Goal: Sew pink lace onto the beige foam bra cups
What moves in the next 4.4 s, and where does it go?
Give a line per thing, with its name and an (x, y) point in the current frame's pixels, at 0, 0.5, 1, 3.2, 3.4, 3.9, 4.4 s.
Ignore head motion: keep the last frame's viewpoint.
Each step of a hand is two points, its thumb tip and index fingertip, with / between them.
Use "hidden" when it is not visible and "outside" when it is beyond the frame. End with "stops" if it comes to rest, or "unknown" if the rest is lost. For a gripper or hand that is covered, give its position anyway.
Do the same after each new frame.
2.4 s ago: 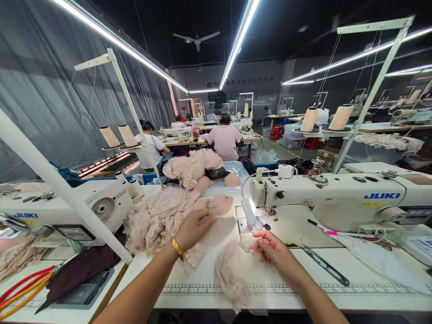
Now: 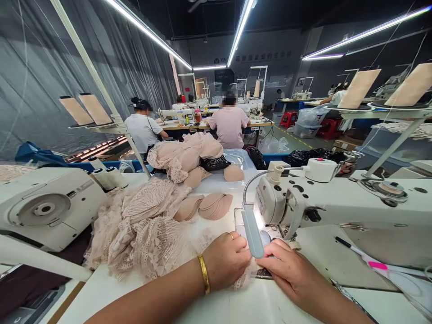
pink lace piece: (246, 274) (248, 272) (255, 262) outside outside outside outside
left hand: (247, 262)/(245, 264) (248, 261)/(248, 260) (250, 250)/(251, 253) (221, 300)/(250, 322) outside outside outside
right hand: (271, 265)/(257, 271) (270, 258)/(265, 269) (270, 253)/(261, 257) outside/(268, 304) outside/(267, 303) outside/(271, 292) outside/(267, 282)

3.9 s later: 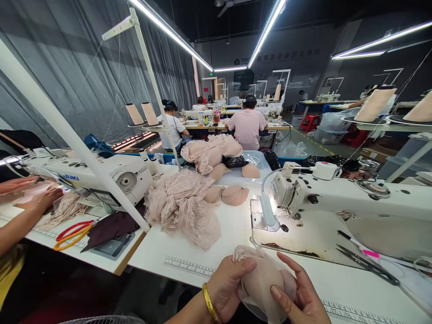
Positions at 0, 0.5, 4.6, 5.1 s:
pink lace piece: (262, 279) (268, 257) (276, 230) (278, 227)
beige foam bra cup: (263, 286) (271, 262) (276, 232) (278, 229)
left hand: (258, 261)/(266, 258) (263, 279)/(264, 271) unknown
right hand: (277, 280)/(277, 251) (276, 267)/(274, 244) (287, 231)/(278, 230) (287, 224)/(278, 222)

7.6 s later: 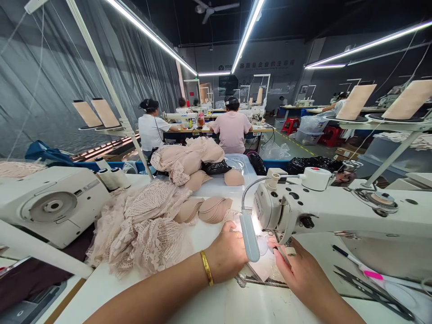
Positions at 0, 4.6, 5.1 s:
pink lace piece: (263, 259) (181, 260) (181, 260)
right hand: (279, 249)/(272, 249) outside unknown

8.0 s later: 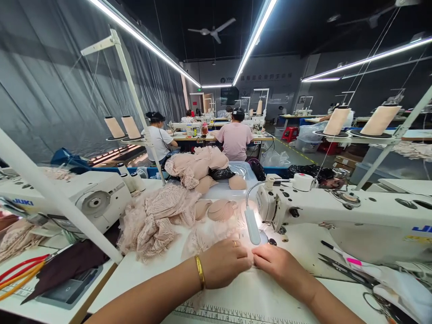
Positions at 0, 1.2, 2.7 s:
beige foam bra cup: (248, 259) (256, 255) (250, 251)
left hand: (243, 270)/(240, 268) (252, 248)/(251, 249) (243, 251)/(252, 250)

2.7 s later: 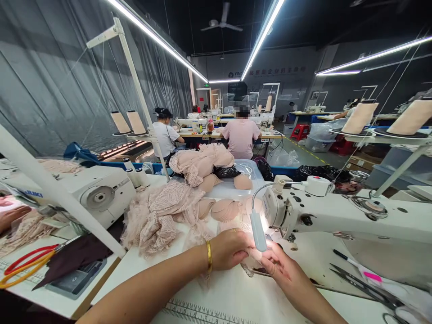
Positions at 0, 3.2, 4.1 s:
pink lace piece: (254, 259) (263, 301) (276, 277)
beige foam bra cup: (254, 256) (266, 307) (276, 276)
left hand: (247, 254)/(256, 254) outside (256, 289)/(264, 289)
right hand: (263, 254)/(257, 246) (274, 298)/(265, 281) (278, 253)/(267, 257)

